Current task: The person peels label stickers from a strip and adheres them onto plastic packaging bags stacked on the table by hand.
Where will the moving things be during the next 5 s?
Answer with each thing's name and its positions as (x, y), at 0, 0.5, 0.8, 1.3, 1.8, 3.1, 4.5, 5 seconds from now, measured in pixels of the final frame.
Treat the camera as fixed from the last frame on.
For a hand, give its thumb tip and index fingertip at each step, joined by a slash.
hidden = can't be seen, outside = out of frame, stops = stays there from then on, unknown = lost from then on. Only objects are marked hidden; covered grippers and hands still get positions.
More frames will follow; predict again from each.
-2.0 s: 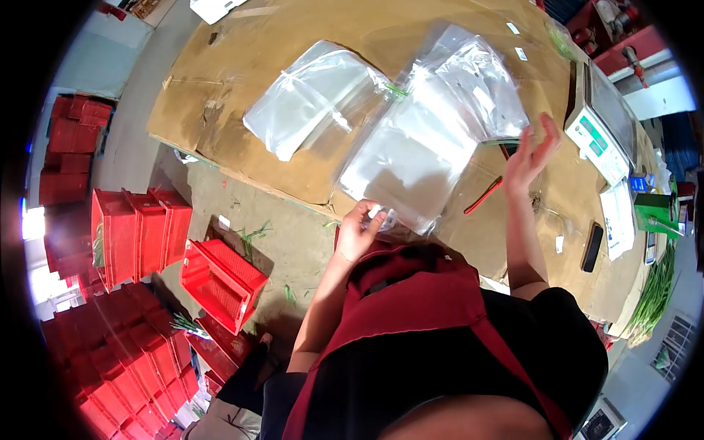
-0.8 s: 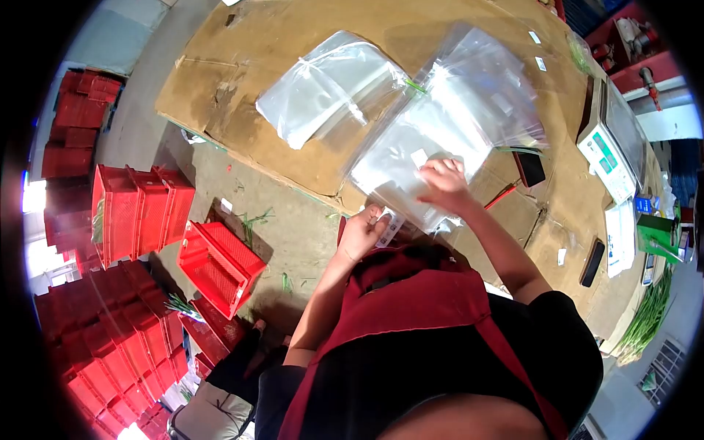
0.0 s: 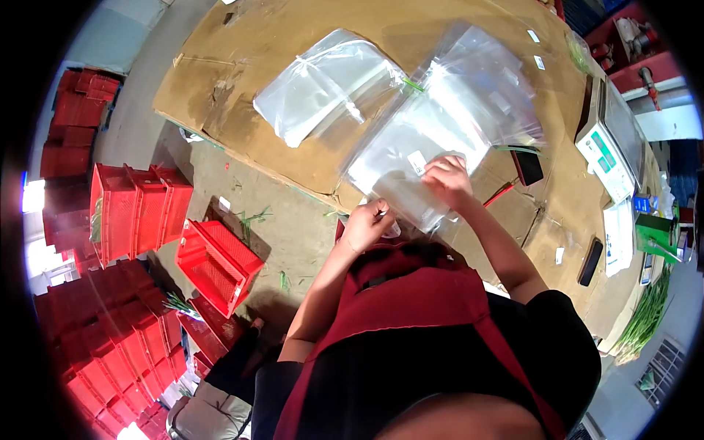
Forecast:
white label strip: (389, 225) (400, 208) (388, 223) (393, 223) (380, 229) (393, 218) (384, 220) (384, 228)
clear plastic bag: (418, 157) (482, 96) (482, 96) hidden hidden hidden hidden hidden
clear plastic bag: hidden (415, 155) (415, 155) (418, 154) (479, 98) (484, 91) hidden hidden
clear plastic bag: hidden hidden hidden hidden (417, 159) (420, 151) (482, 93) hidden
left hand: (389, 215)/(383, 219) (401, 214)/(403, 202) (393, 209)/(389, 206) (391, 215)/(384, 215) (384, 215)/(379, 217) (390, 215)/(385, 216) (384, 210)/(380, 208) (379, 219)/(375, 222)
right hand: (426, 183)/(428, 176) (451, 183)/(452, 166) (416, 179)/(417, 171) (422, 185)/(433, 146) (507, 139)/(510, 137) (432, 155)/(449, 135) (413, 165)/(418, 155) (419, 194)/(424, 182)

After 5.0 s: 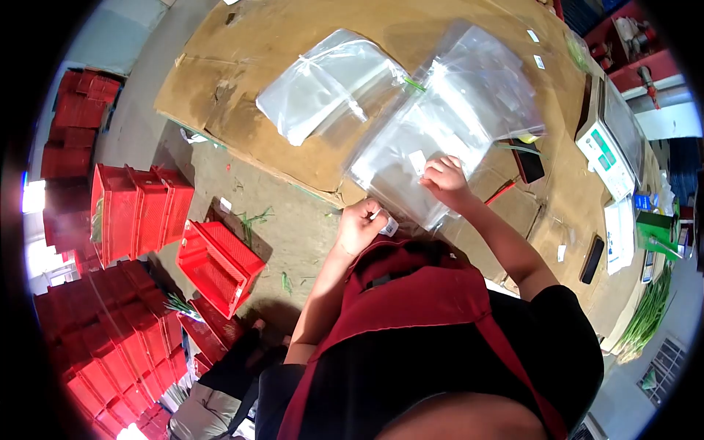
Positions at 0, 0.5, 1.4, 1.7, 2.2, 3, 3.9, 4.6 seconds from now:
white label strip: (387, 224) (386, 227) (390, 206) (392, 208) (386, 202) (393, 215) (388, 211) (383, 214)
clear plastic bag: (419, 157) (419, 155) (491, 95) (491, 84) (491, 84) (491, 84) hidden hidden
clear plastic bag: hidden hidden (426, 153) (426, 153) (426, 153) (422, 159) (492, 85) hidden
clear plastic bag: hidden hidden hidden hidden hidden hidden (425, 153) (455, 130)
left hand: (382, 216)/(379, 219) (383, 221)/(377, 224) (399, 210)/(398, 201) (399, 210)/(398, 208) (389, 204)/(384, 202) (400, 215)/(394, 217) (393, 205)/(388, 205) (390, 206)/(387, 208)
right hand: (422, 191)/(427, 180) (419, 191)/(426, 185) (503, 146)/(510, 138) (405, 200)/(407, 195) (394, 201)/(396, 200) (425, 185)/(433, 182) (418, 169)/(428, 153) (483, 146)/(488, 142)

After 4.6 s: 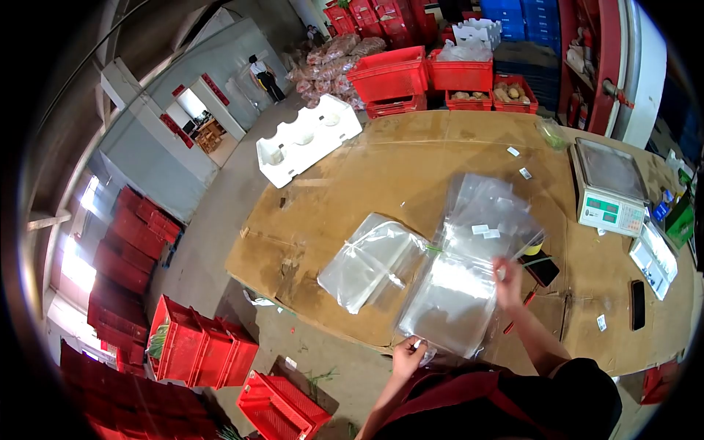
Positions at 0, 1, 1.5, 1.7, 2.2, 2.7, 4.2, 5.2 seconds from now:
white label strip: (425, 352) (432, 354) (429, 354) (441, 345) (431, 349) (435, 353) (436, 354) (425, 351)
clear plastic bag: (466, 275) (486, 222) hidden hidden hidden hidden hidden hidden
clear plastic bag: hidden (452, 301) (486, 245) (488, 226) (488, 226) hidden hidden hidden
clear plastic bag: hidden hidden hidden (452, 300) (452, 300) (453, 303) (486, 228) (486, 228)
left hand: (428, 345)/(427, 347) (431, 347)/(428, 349) (431, 342)/(429, 349) (448, 344)/(449, 340) (434, 345)/(428, 343) (435, 352)/(428, 353) (434, 351)/(432, 346) (425, 348)/(422, 347)
right hand: (489, 279)/(491, 274) (462, 335)/(459, 321) (528, 252)/(528, 246) (454, 337)/(453, 328) (457, 312)/(463, 298) (461, 329)/(465, 325) (439, 351)/(439, 350) (452, 313)/(457, 307)

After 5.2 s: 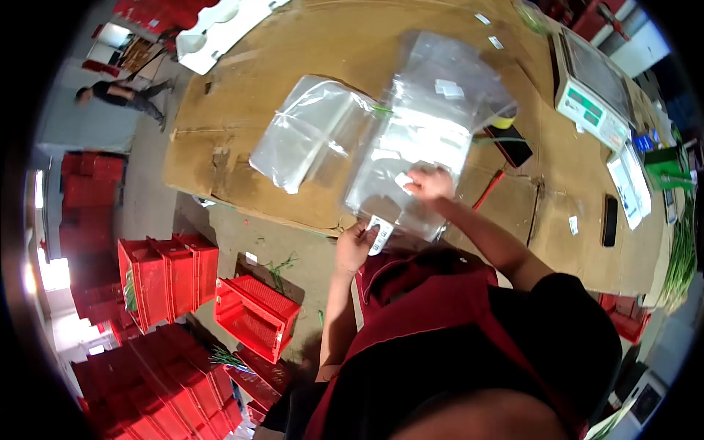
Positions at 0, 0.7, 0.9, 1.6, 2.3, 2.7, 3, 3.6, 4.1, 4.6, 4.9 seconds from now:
white label strip: (378, 234) (284, 349) (313, 333) (390, 228) (382, 236) (384, 230) (392, 235) (397, 235) (387, 233) (391, 226) (380, 230)
clear plastic bag: (407, 174) (402, 176) (401, 178) (440, 84) (440, 84) hidden hidden hidden hidden hidden hidden
clear plastic bag: hidden hidden hidden (404, 175) (404, 175) (402, 174) (406, 173) (403, 173) (436, 100) (435, 82) hidden
left hand: (377, 231)/(374, 229) (354, 346)/(357, 347) (342, 309)/(345, 310) (383, 221)/(384, 222) (383, 224)/(380, 228) (387, 227)/(384, 233) (395, 231)/(395, 237) (397, 232)/(392, 239) (385, 223)/(385, 232) (394, 228)/(392, 216) (383, 223)/(377, 222)
right hand: (407, 187)/(412, 180) (422, 212)/(423, 204) (419, 206)/(422, 200) (425, 195)/(424, 187) (413, 188)/(419, 172) (418, 211)/(419, 200) (420, 216)/(419, 202) (418, 210)/(417, 202) (476, 130)/(474, 130) (398, 227)/(404, 219) (412, 191)/(421, 182)

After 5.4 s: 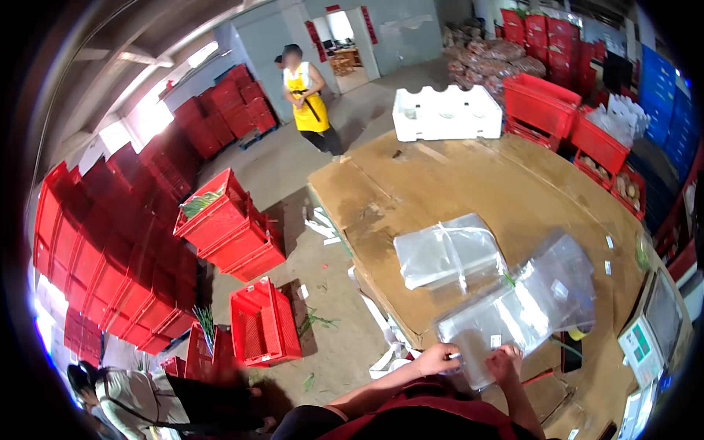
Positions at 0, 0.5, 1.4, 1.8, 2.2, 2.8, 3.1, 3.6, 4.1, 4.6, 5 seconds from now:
white label strip: (453, 361) (454, 371) (457, 379) (452, 368) (466, 361) (450, 364) (449, 363) (452, 367) (457, 361) stops
clear plastic bag: (493, 330) (490, 329) (494, 331) (540, 303) (566, 289) hidden hidden hidden hidden hidden hidden
clear plastic bag: hidden hidden hidden hidden (504, 329) (500, 331) (536, 317) (560, 295) hidden hidden hidden
clear plastic bag: hidden hidden hidden hidden hidden hidden hidden (503, 330) (503, 330) (497, 331) (539, 312)
left hand: (457, 363)/(459, 358) (458, 375)/(453, 371) (462, 377)/(457, 372) (457, 365)/(456, 365) (468, 367)/(472, 362) (453, 355)/(449, 358) (458, 355)/(454, 357) (459, 360)/(459, 358) (462, 353)/(461, 351) (460, 359)/(456, 361) (461, 356)/(460, 356)
right hand: (484, 366)/(493, 361) (482, 368)/(494, 359) (483, 368)/(490, 360) (558, 341)/(557, 338) (471, 366)/(478, 365) (481, 365)/(489, 354) (551, 331)/(552, 329) (487, 349)/(491, 349) (470, 354)/(473, 354) (487, 358)/(494, 352) (555, 330)/(560, 327)

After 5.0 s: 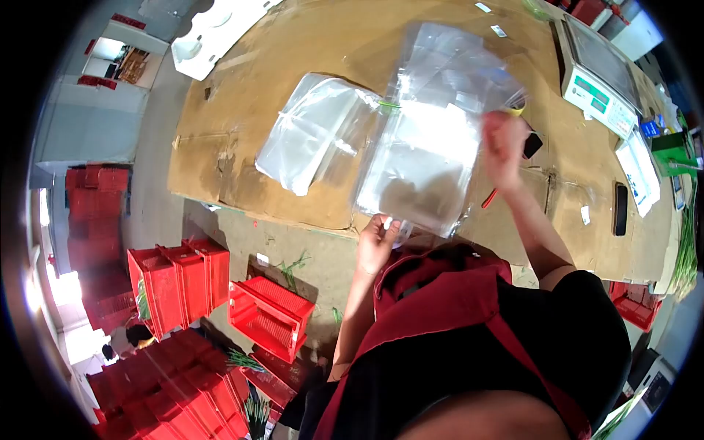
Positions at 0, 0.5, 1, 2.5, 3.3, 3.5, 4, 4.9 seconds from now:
white label strip: (399, 232) (400, 238) (409, 244) (396, 235) (401, 235) (414, 228) (403, 238) (403, 227)
clear plastic bag: (445, 121) (456, 89) hidden hidden hidden hidden hidden hidden
clear plastic bag: hidden (417, 169) (417, 169) (445, 97) hidden hidden hidden hidden
clear plastic bag: hidden hidden hidden (417, 171) (451, 102) (450, 83) hidden hidden
clear plastic bag: hidden hidden hidden hidden (415, 172) (415, 172) (415, 169) (446, 97)
left hand: (399, 225)/(398, 223) (397, 225)/(396, 228) (405, 232)/(401, 236) (396, 230)/(397, 225) (400, 228)/(401, 224) (412, 229)/(414, 219) (399, 231)/(398, 232) (409, 225)/(408, 220)
right hand: (480, 133)/(483, 127) (423, 180)/(425, 157) (438, 197)/(442, 187) (425, 199)/(431, 182) (492, 129)/(494, 128) (434, 201)/(437, 195) (424, 181)/(430, 162) (416, 223)/(419, 219)

